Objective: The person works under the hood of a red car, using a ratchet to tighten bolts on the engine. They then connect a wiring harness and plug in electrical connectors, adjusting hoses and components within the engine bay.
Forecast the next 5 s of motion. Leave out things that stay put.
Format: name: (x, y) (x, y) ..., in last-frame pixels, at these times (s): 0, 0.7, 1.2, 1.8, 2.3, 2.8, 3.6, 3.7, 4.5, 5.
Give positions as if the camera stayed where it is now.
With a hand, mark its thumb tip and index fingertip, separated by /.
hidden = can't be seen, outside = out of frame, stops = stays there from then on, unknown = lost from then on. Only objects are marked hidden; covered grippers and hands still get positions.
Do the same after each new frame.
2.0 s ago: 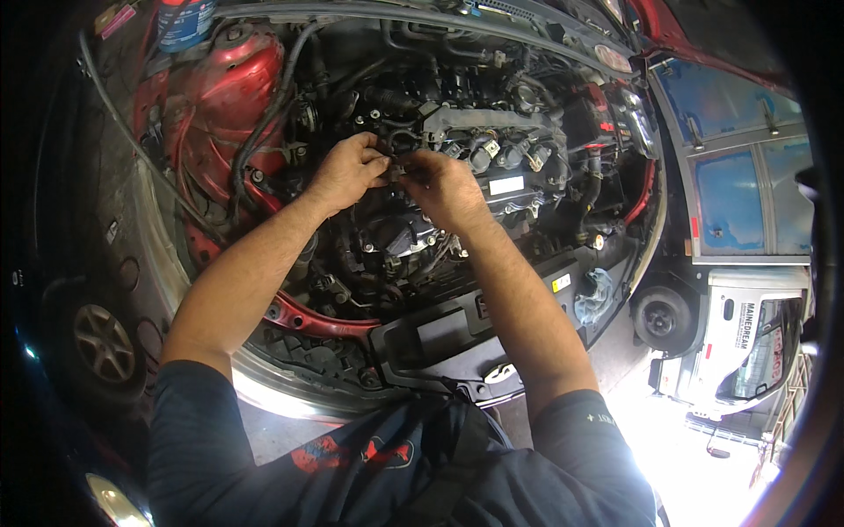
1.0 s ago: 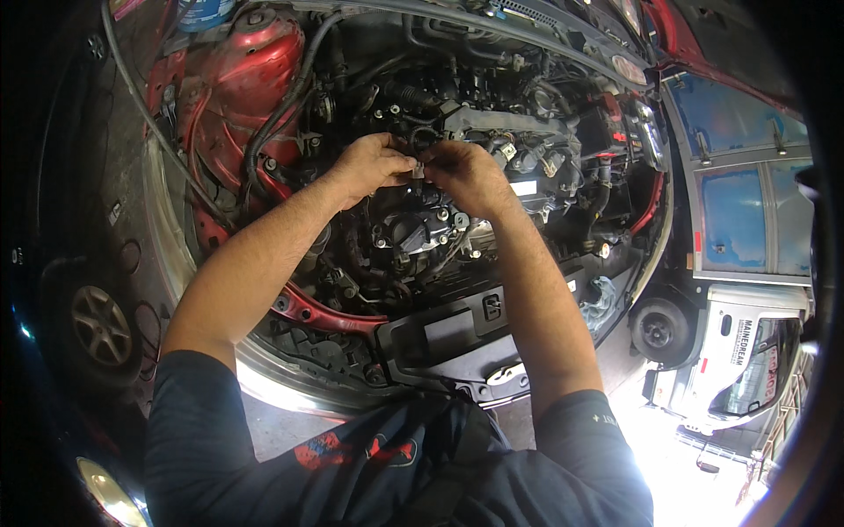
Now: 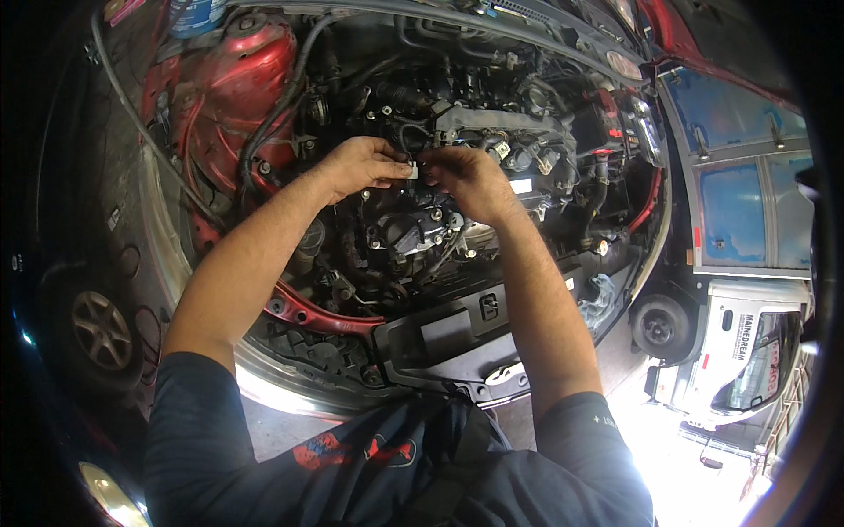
left hand: (408, 169)/(406, 162) (406, 168)/(407, 170) (405, 175)/(402, 174) (377, 133)/(377, 127) (382, 122)/(384, 109) (390, 129)/(388, 121) (393, 132)/(394, 110) (390, 132)/(392, 111) (431, 118)/(428, 102) (451, 122)/(467, 102)
right hand: (435, 173)/(423, 159) (417, 165)/(416, 161) (428, 174)/(426, 162) (437, 148)/(433, 135) (390, 111)/(390, 107) (397, 113)/(388, 111) (505, 135)/(501, 124) (530, 207)/(531, 198) (512, 299)/(511, 288) (504, 294)/(507, 283)

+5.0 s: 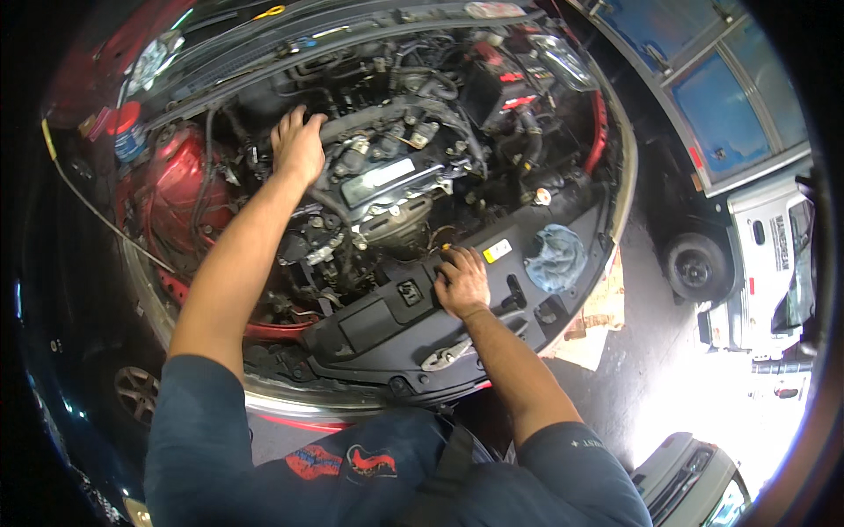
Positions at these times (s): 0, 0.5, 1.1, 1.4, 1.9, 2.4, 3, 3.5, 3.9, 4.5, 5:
grey plastic-covered wiring harness: (373, 117) (373, 117) (373, 117) (373, 117) (373, 117) (373, 117) (373, 117) (373, 117) (373, 117) (353, 126) (349, 126)
small metal bolt: hidden hidden hidden hidden hidden hidden (372, 26) (417, 60) (408, 122) stops
left hand: (313, 145)/(321, 122) (363, 290)/(345, 283) (359, 306)/(355, 312) (364, 312)/(360, 314) (368, 317)/(361, 320) (364, 315)/(358, 321) (369, 308)/(363, 317) (370, 300)/(365, 312) stops
right hand: (439, 278)/(440, 266) (427, 278)/(422, 266) (493, 250)/(489, 237) (498, 263)/(492, 248) (506, 270)/(499, 256) (495, 257)/(493, 245) (373, 28)/(372, 23) (418, 58)/(408, 57) (423, 133)/(417, 126) (417, 128)/(410, 120) (417, 126)/(411, 118)

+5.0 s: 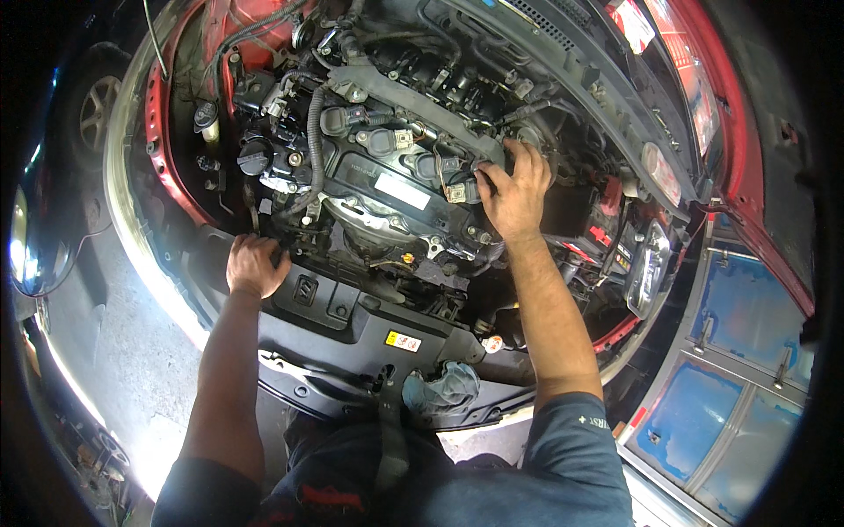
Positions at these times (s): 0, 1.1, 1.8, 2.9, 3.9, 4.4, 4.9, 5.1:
right hand: (481, 177)/(484, 165) (478, 174)/(489, 129) (474, 182)/(469, 159) (475, 174)/(470, 124) stops

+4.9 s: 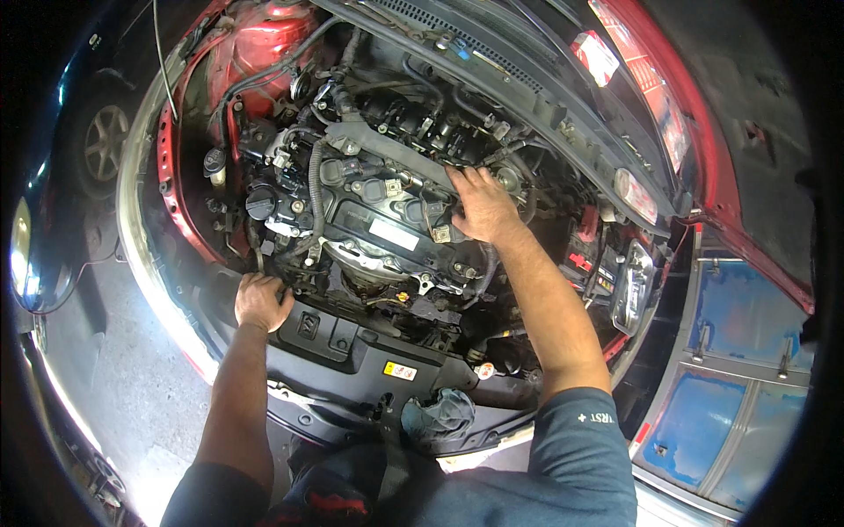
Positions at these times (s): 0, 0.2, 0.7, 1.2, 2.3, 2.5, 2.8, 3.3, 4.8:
grey plastic-covered wiring harness: (409, 158) (408, 158) (409, 157) (407, 157) (422, 166) (422, 166) (422, 166) (422, 166) (437, 171)
small metal bolt: hidden hidden hidden hidden (505, 79) (463, 94) (384, 131) (346, 144) (358, 144)
right hand: (458, 218)/(451, 168) (459, 217)/(451, 167) (457, 216)/(452, 167) (457, 217)/(449, 159) (504, 79)/(515, 78) (503, 72)/(514, 73) (390, 135)/(393, 125) (345, 149)/(351, 149) (356, 156)/(366, 131)

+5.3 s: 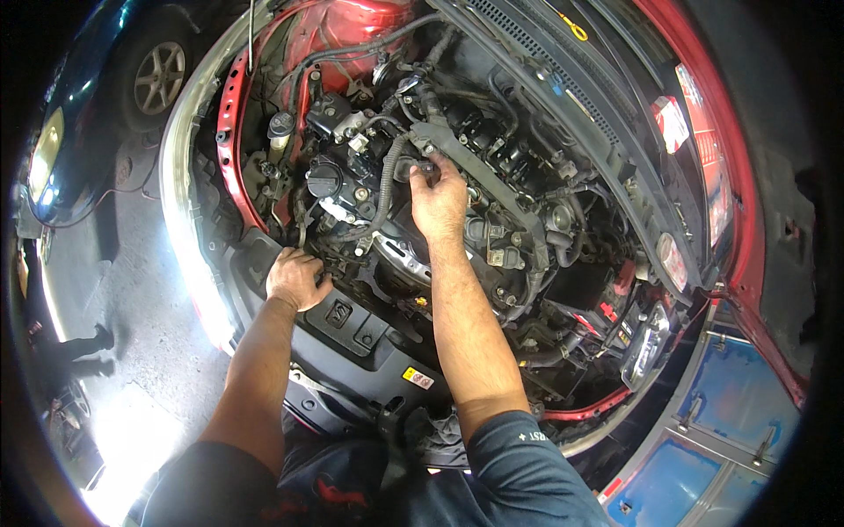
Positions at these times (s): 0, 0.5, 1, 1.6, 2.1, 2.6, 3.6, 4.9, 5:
right hand: (409, 171)/(432, 156) (399, 175)/(434, 155) (394, 171)/(434, 154) (397, 167)/(427, 156) (397, 163)/(426, 154) (398, 163)/(422, 156) (399, 167)/(432, 154) (446, 161)/(465, 145) (438, 160)/(463, 145)

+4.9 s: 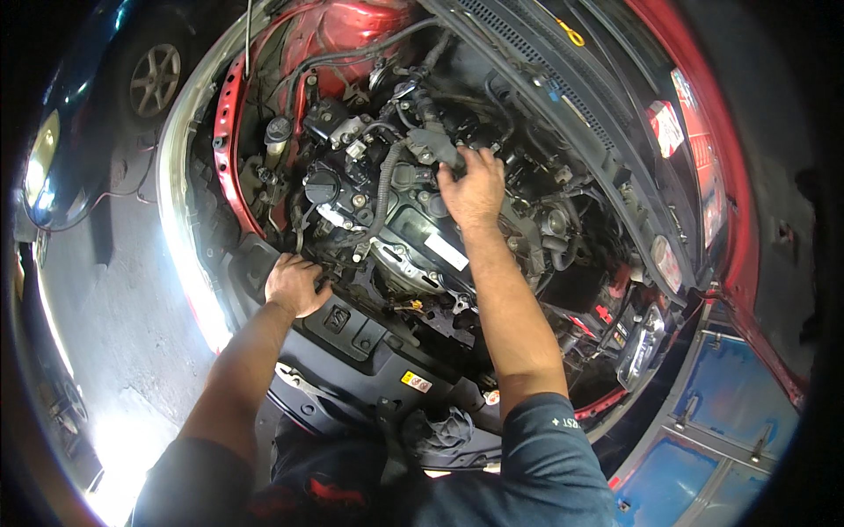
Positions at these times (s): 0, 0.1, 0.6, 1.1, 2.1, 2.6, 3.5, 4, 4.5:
ratchet with long socket: hidden hidden hidden hidden hidden hidden (655, 355) (443, 408) (406, 423)
left hand: (327, 286)/(314, 276) (327, 284)/(314, 275) (323, 282)/(310, 276) (324, 284)/(311, 277) (317, 275)/(309, 261) (306, 269)/(298, 264) (319, 280)/(306, 271) (321, 275)/(309, 266) (325, 271)/(312, 262)
right hand: (442, 167)/(461, 150) (435, 166)/(460, 150) (464, 148)/(481, 129) (427, 166)/(441, 127) (525, 360)/(533, 350) (632, 352)/(639, 349) (648, 350)/(657, 352) (452, 424)/(440, 427) (399, 447)/(395, 439)

